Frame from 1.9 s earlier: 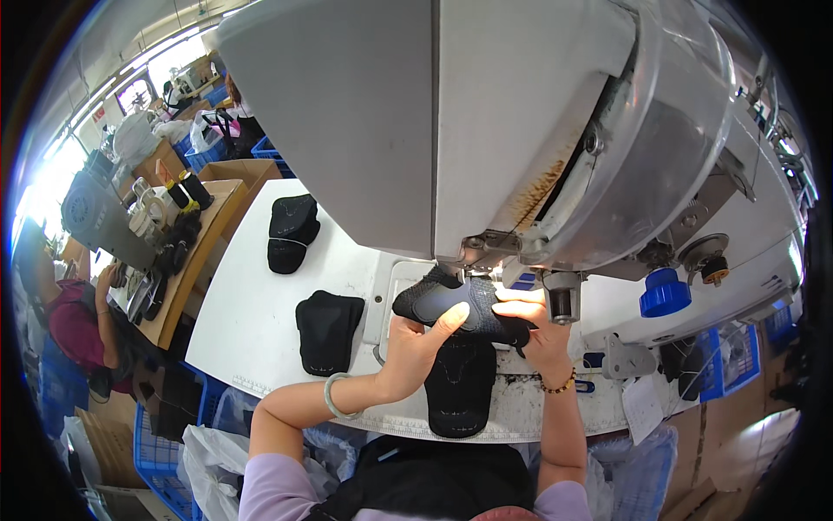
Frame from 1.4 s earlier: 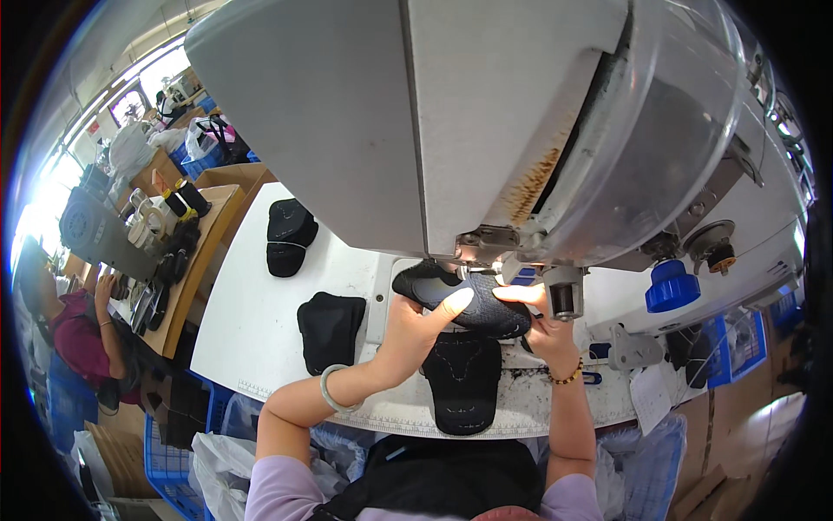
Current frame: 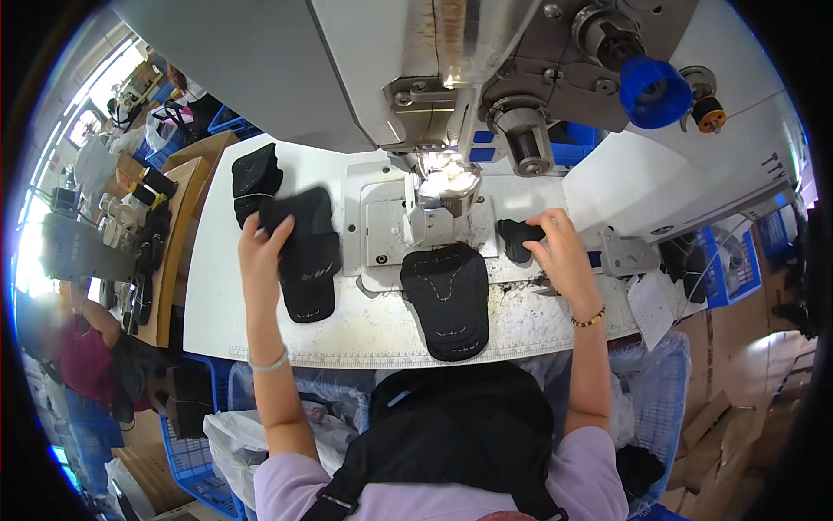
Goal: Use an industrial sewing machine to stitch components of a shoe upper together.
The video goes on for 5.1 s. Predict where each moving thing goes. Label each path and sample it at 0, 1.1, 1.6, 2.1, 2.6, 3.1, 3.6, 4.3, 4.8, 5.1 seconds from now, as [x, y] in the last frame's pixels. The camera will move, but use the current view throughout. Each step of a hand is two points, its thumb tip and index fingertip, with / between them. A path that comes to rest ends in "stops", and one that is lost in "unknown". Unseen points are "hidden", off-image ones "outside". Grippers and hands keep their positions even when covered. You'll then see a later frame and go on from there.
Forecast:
black mesh shoe tongue with overlay: [298, 231] [299, 269] stops
black mesh shoe tongue: [446, 298] [452, 294] [438, 280] [422, 263] [418, 264] [403, 241] [416, 209] [405, 210] [414, 195] [410, 197]
small black T-shaped overlay: [519, 237] [458, 305] [450, 282] [436, 246] [434, 245] [405, 217] [411, 188] hidden hidden hidden
left hand: [291, 218]/[283, 212] [430, 284]/[422, 254] [427, 267]/[422, 253] [435, 254]/[443, 236] [428, 248]/[437, 240] [388, 219]/[400, 215] [402, 174]/[411, 167] [412, 185]/[419, 179] [408, 172]/[413, 161] [402, 177]/[413, 175]
right hand: [529, 243]/[534, 226] [458, 315]/[466, 303] [469, 289]/[466, 279] [456, 248]/[476, 243] [468, 238]/[493, 230] [444, 260]/[420, 241] [448, 233]/[436, 199] [450, 242]/[435, 206] [475, 233]/[442, 202] [480, 230]/[450, 203]

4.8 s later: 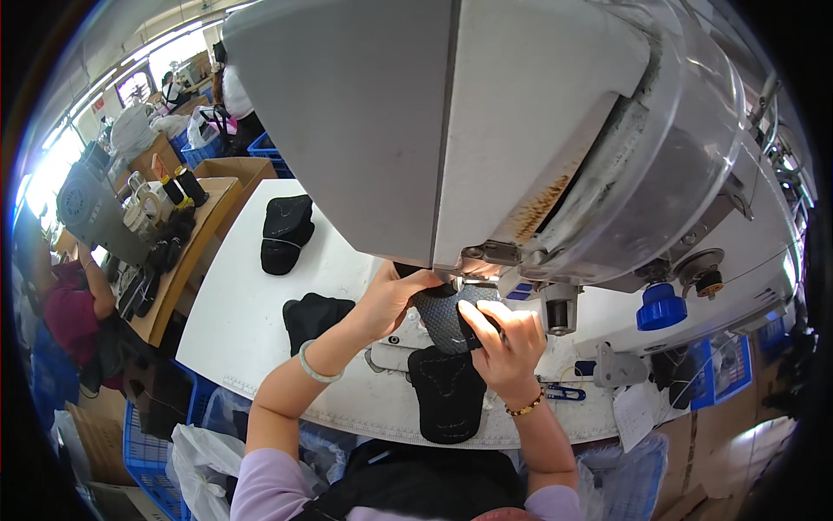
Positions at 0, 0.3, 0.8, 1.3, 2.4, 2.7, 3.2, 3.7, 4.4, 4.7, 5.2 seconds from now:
black mesh shoe tongue: [450, 313] [448, 310] [455, 299] [452, 299] [446, 310] [446, 305] [451, 309] [460, 309] [456, 299] stops
small black T-shaped overlay: hidden hidden [417, 283] [422, 286] [453, 312] [457, 320] [467, 332] [448, 318] [455, 301] stops
left hand: [439, 271]/[446, 262] [433, 274]/[443, 274] [441, 285]/[448, 285] [417, 293]/[426, 288] [432, 300]/[438, 307] [423, 330]/[446, 313] [445, 335]/[460, 321] [425, 312]/[444, 303] [425, 296]/[438, 286] [422, 303]/[441, 293] [427, 315]/[443, 296]
right hand: [486, 337]/[464, 307] [491, 336]/[472, 310] [515, 310]/[518, 295] [500, 288]/[511, 293] [481, 327]/[490, 317] [482, 328]/[478, 319] [489, 328]/[486, 327] [470, 329]/[465, 320] [470, 314]/[470, 295] [455, 324]/[458, 313] [471, 315]/[475, 303]

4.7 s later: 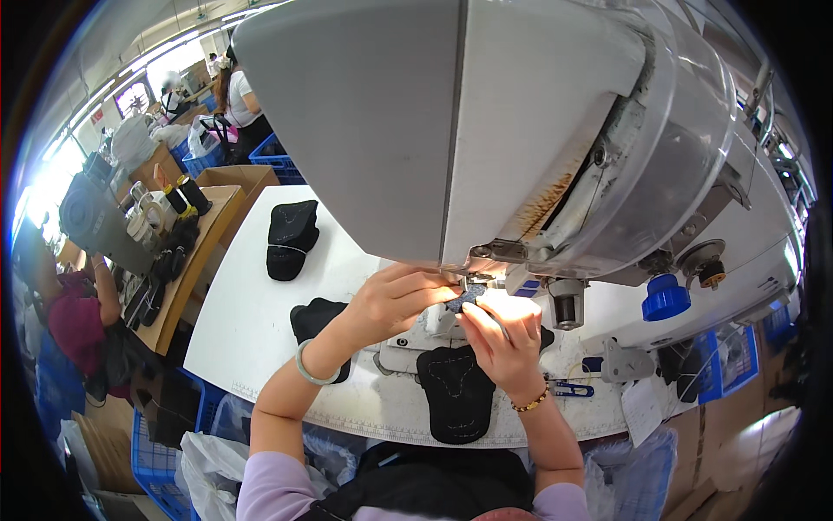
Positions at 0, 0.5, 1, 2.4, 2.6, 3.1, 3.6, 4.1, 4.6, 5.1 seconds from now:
black mesh shoe tongue: [466, 298] [467, 293] [430, 300] [461, 300] [454, 297] [437, 285] [435, 299] [441, 313] [440, 313] [452, 318]
small black T-shaped overlay: [462, 302] [465, 298] [434, 294] [460, 302] [453, 289] [447, 285] [445, 286] [440, 287] [432, 284] [437, 303]
left hand: [429, 303]/[448, 292] [435, 314]/[450, 295] [422, 309]/[447, 285] [435, 307]/[449, 281] [425, 296]/[442, 276] [454, 263]/[455, 243] [437, 271]/[448, 257] [440, 293]/[451, 291] [437, 288]/[442, 281] [445, 306]/[452, 294]
right hand: [463, 323]/[465, 310] [478, 313]/[482, 300] [481, 305]/[482, 289] [478, 323]/[471, 309] [472, 321]/[470, 308] [469, 313]/[470, 299] [460, 323]/[455, 308] [463, 330]/[452, 317] [470, 335]/[455, 321] [487, 336]/[480, 324]

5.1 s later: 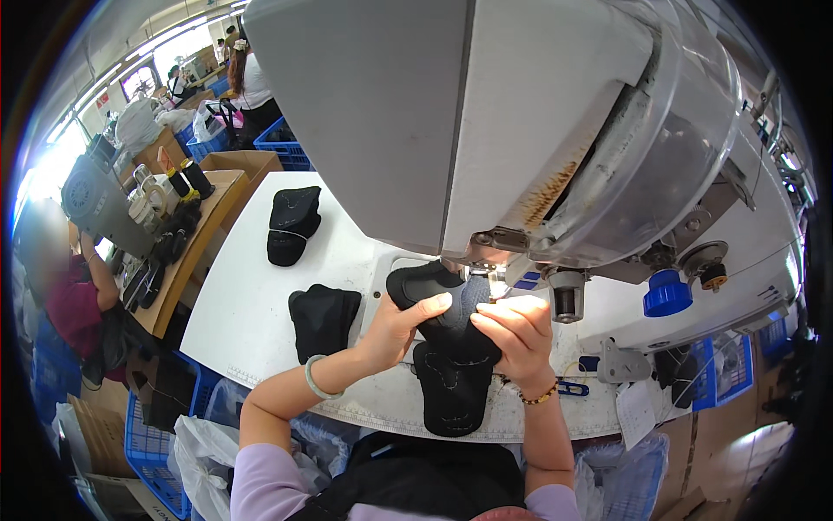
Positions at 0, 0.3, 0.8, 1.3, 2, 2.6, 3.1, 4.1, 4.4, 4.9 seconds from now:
black mesh shoe tongue: [452, 310] [473, 318] [467, 311] [452, 305] [399, 264] [322, 319] stops
black mesh shoe tongue: [454, 391] [454, 391] [454, 391] [454, 391] [454, 391] [475, 391] [502, 402] [447, 379] [455, 368] [442, 366]
small black T-shaped overlay: [437, 294] [448, 298] [440, 285] [444, 276] [390, 252] [322, 307] stops
small black T-shaped overlay: [537, 336] [537, 336] [537, 336] [537, 336] [537, 336] [541, 369] [483, 407] [451, 362] [456, 353] [432, 325]
left hand: [445, 298]/[453, 286] [471, 311]/[470, 298] [462, 291]/[457, 281] [438, 273]/[448, 269] [384, 243]/[387, 238] [436, 365]/[429, 335] [439, 364]/[428, 353] [447, 347]/[451, 347] [449, 337]/[453, 336] [419, 302]/[428, 301]
right hand: [485, 330]/[479, 318] [512, 314]/[506, 304] [509, 313]/[498, 303] [492, 322]/[477, 308] [554, 316]/[557, 299] [520, 374]/[524, 366] [473, 403]/[474, 395] [469, 348]/[493, 331] [499, 346]/[508, 335] [460, 353]/[443, 331]

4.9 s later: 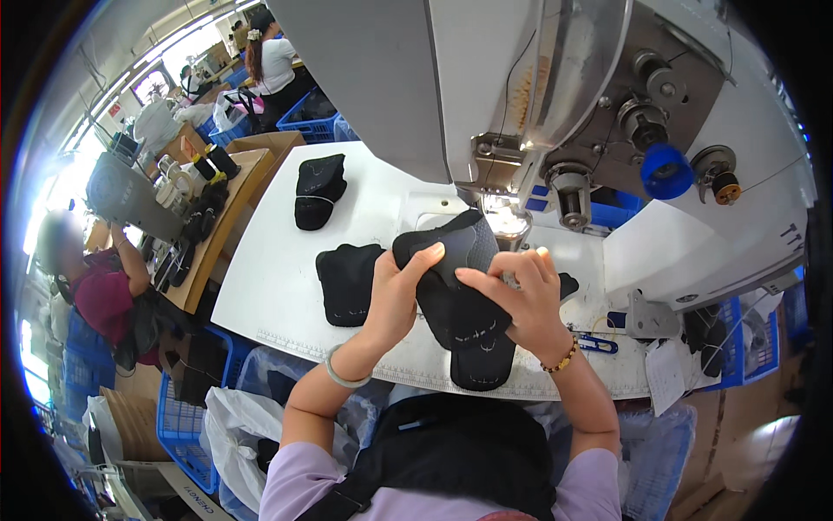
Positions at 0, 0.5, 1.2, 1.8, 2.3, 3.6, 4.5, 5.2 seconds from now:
black mesh shoe tongue: [456, 279] [477, 250] [477, 248] [473, 241] [476, 233] [471, 233] [471, 238] [475, 230]
small black T-shaped overlay: [450, 253] [468, 222] hidden hidden hidden [450, 219] [474, 248] [490, 249]
left hand: [442, 247]/[452, 247] [462, 207]/[473, 207] [470, 221]/[477, 216] [466, 205]/[477, 202] [465, 206]/[477, 204] [458, 237]/[468, 243] [471, 230]/[476, 228] [459, 267]/[478, 243]
right hand: [485, 299]/[466, 274] [491, 269]/[490, 236] [493, 275]/[490, 243] [522, 274]/[499, 247] [536, 264]/[518, 242] [544, 245]/[544, 238] [523, 265]/[533, 262] [511, 265]/[513, 260]

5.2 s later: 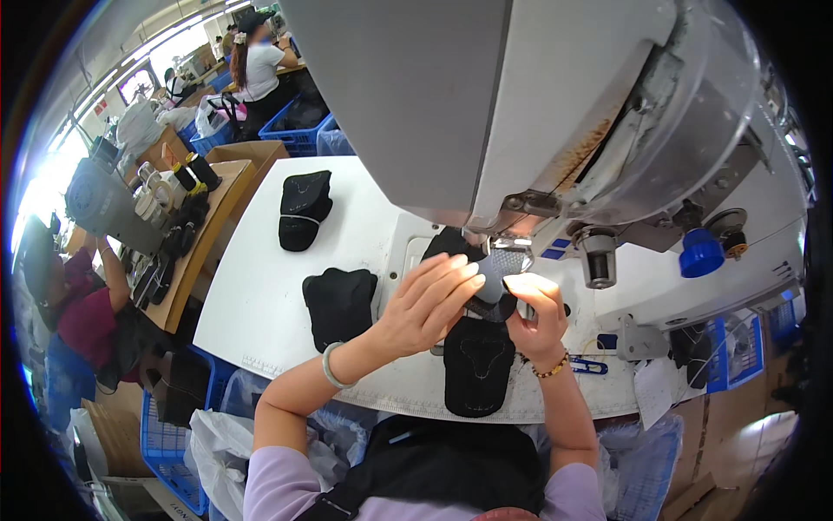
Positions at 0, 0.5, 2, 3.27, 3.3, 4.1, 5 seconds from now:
black mesh shoe tongue: [478, 271] [480, 272] [471, 265] [466, 278] [459, 279] [480, 290] [478, 271]
small black T-shaped overlay: [487, 283] [494, 303] [465, 263] hidden hidden [479, 286] [472, 264]
left hand: [452, 299]/[475, 277] [469, 307]/[488, 285] [443, 253]/[461, 245] [450, 294]/[466, 264] [444, 289]/[464, 259] [445, 296]/[471, 263] [448, 264]/[459, 249]
right hand: [505, 295]/[509, 292] [507, 309]/[510, 307] [485, 290]/[490, 270] [490, 289]/[492, 271] [488, 290]/[490, 272] [496, 310]/[495, 307] [494, 298]/[486, 281]

